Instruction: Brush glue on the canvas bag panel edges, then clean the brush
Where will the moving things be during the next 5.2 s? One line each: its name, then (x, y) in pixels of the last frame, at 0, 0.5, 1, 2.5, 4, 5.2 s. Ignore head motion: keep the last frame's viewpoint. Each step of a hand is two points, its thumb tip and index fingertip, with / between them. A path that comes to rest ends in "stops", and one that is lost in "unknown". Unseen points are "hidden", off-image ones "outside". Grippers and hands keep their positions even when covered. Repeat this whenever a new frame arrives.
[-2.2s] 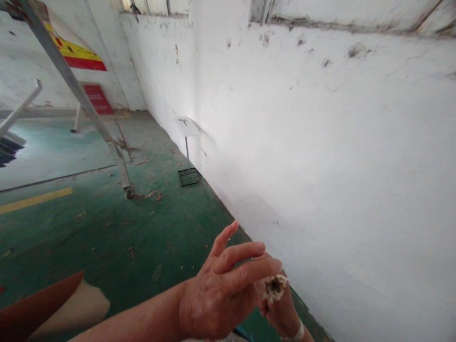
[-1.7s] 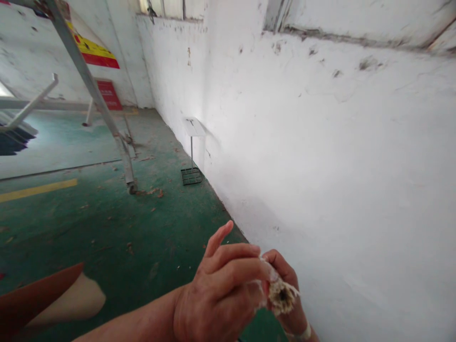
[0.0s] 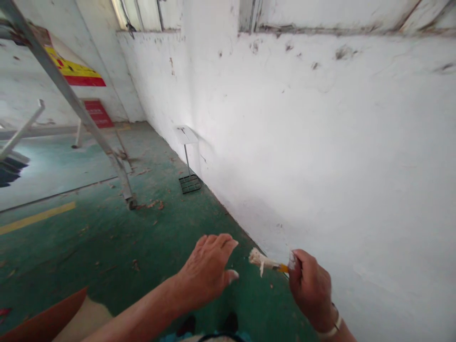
yellow-handled glue brush: (280, 268) (249, 251) (233, 257) (238, 259) (237, 261) (241, 263)
small metal thread snips: (284, 265) (256, 246) (254, 241) (250, 238) (253, 242) (259, 244)
left hand: (234, 267)/(240, 247) (246, 240)/(254, 244) (236, 240)/(242, 250) (243, 245)/(240, 259) (242, 248)/(240, 262) (244, 253)/(248, 258)
right hand: (292, 263)/(290, 257) (267, 250)/(263, 253) (267, 246)/(260, 242) (255, 240)/(253, 248) (262, 240)/(263, 249) (268, 242)/(271, 251)

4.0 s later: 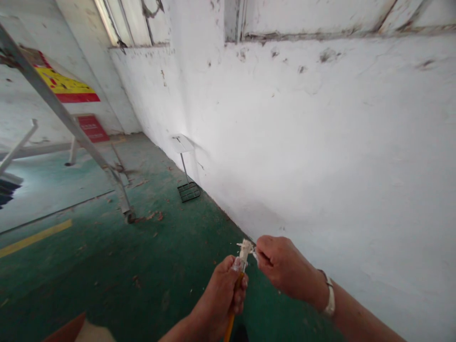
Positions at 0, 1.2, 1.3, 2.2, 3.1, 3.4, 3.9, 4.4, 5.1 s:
yellow-handled glue brush: (239, 276) (243, 277) (244, 275) (249, 278) (248, 280) (250, 276) stops
small metal thread snips: (254, 253) (260, 255) (259, 255) hidden (268, 256) (263, 250) (265, 255) (272, 247) (282, 236)
left hand: (243, 261)/(242, 276) (246, 266)/(251, 270) (247, 265)/(251, 271) (251, 265)/(256, 275) (251, 268)/(258, 277) (253, 266)/(258, 273) (253, 263)/(257, 272) (254, 263)/(256, 273) (254, 261)/(257, 269)
right hand: (263, 250)/(265, 260) (269, 252)/(273, 261) (266, 258)/(268, 268) (264, 250)/(265, 257) (275, 252)/(278, 263) (267, 249)/(266, 254) (269, 254)/(270, 262) (267, 252)/(268, 258) (281, 238)/(280, 248)

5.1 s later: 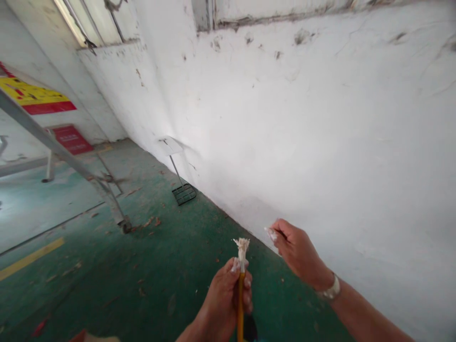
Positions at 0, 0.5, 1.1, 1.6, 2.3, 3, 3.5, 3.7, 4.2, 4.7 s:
yellow-handled glue brush: (242, 276) (254, 271) (258, 270) (261, 272) (263, 276) (263, 276) (270, 280) (274, 282) (276, 273) (262, 265)
small metal thread snips: (270, 232) (261, 265) (263, 264) (266, 268) (268, 272) (268, 273) (278, 277) (280, 277) (283, 270) (268, 263)
left hand: (243, 261)/(247, 268) (251, 259)/(256, 250) (246, 250)/(246, 253) (239, 245)/(242, 236) (219, 228)/(220, 232) (247, 258)/(249, 265) (223, 220)/(225, 223) (221, 210)/(229, 206) (237, 228)/(241, 212) (263, 253)/(266, 256)
right hand: (269, 234)/(269, 243) (261, 268)/(257, 282) (264, 267)/(260, 278) (267, 271)/(264, 283) (272, 277)/(269, 288) (272, 278)/(270, 285) (280, 279)/(279, 290) (284, 281)/(280, 292) (285, 276)/(280, 282) (271, 264)/(265, 275)

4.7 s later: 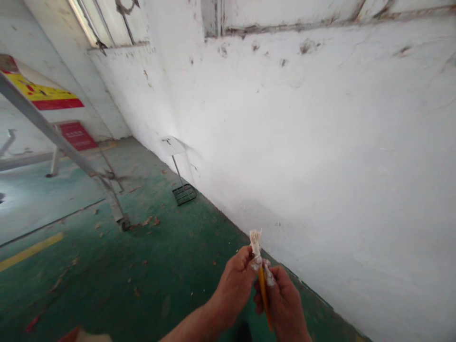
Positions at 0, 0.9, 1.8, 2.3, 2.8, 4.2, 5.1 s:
yellow-handled glue brush: (260, 271) (252, 281) (261, 287) (268, 300) (268, 295) (259, 292) (267, 279)
small metal thread snips: (266, 269) (270, 254) (276, 261) (296, 244) (291, 248) hidden (293, 249)
left hand: (262, 258)/(264, 262) (260, 261)/(264, 276) (268, 268)/(273, 289) (273, 279)/(276, 295) (272, 276)/(277, 296) (274, 277)/(272, 300) (271, 269)/(275, 265)
right hand: (269, 270)/(263, 281) (278, 263)/(276, 272) (284, 268)/(283, 281) (299, 253)/(303, 268) (295, 257)/(297, 267) (280, 270)/(280, 275) (295, 249)/(291, 262)

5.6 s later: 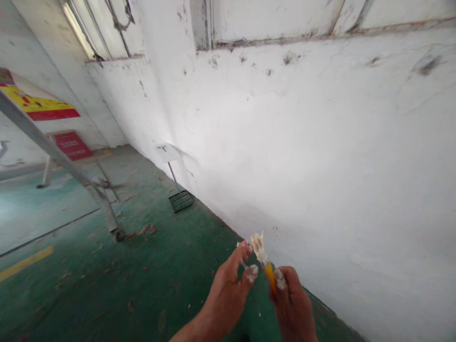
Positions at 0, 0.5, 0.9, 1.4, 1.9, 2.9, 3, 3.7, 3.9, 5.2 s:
yellow-handled glue brush: (269, 270) (267, 273) (267, 274) (272, 276) (264, 279) (256, 276) (262, 284) (265, 280) (261, 280) (262, 289)
small metal thread snips: (276, 271) (275, 274) (274, 273) (281, 276) (272, 277) (265, 276) (270, 285) (273, 279) (271, 280) hidden
left hand: (256, 266)/(254, 249) (244, 256)/(248, 256) (240, 257)/(243, 263) (225, 246)/(224, 256) (238, 260)/(245, 252) (227, 243)/(227, 248) (208, 227)/(209, 231) (220, 251)/(231, 244) (237, 263)/(242, 256) (243, 275)/(239, 278)
right hand: (278, 276)/(273, 284) (279, 278)/(277, 281) (278, 282)/(277, 286) (284, 282)/(281, 289) (274, 279)/(274, 295) (267, 278)/(267, 297) (270, 282)/(269, 300) (277, 287)/(276, 295) (274, 290)/(274, 297) (275, 309)/(275, 304)

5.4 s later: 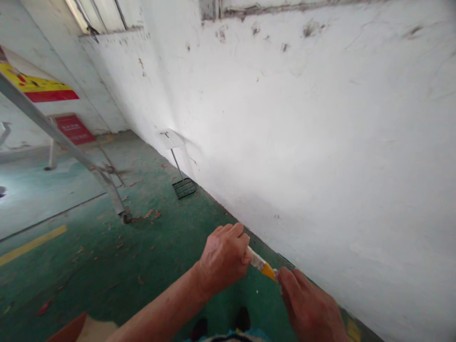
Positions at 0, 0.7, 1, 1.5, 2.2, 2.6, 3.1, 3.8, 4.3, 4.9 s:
yellow-handled glue brush: (266, 270) (258, 261) (255, 257) (249, 250) (235, 256) (240, 260) (248, 264) (248, 267) (241, 263) (242, 258)
small metal thread snips: hidden hidden hidden (258, 254) (260, 248) (281, 219) (266, 246) (278, 218) (274, 223) (260, 243)
left hand: (234, 240)/(234, 243) (223, 236)/(230, 230) (232, 244)/(238, 245) (250, 239)/(257, 245) (248, 261)/(250, 247) (250, 265)/(251, 246) (257, 271)/(250, 276) (254, 266)/(256, 277) (246, 257)/(255, 268) (249, 256)/(248, 272)

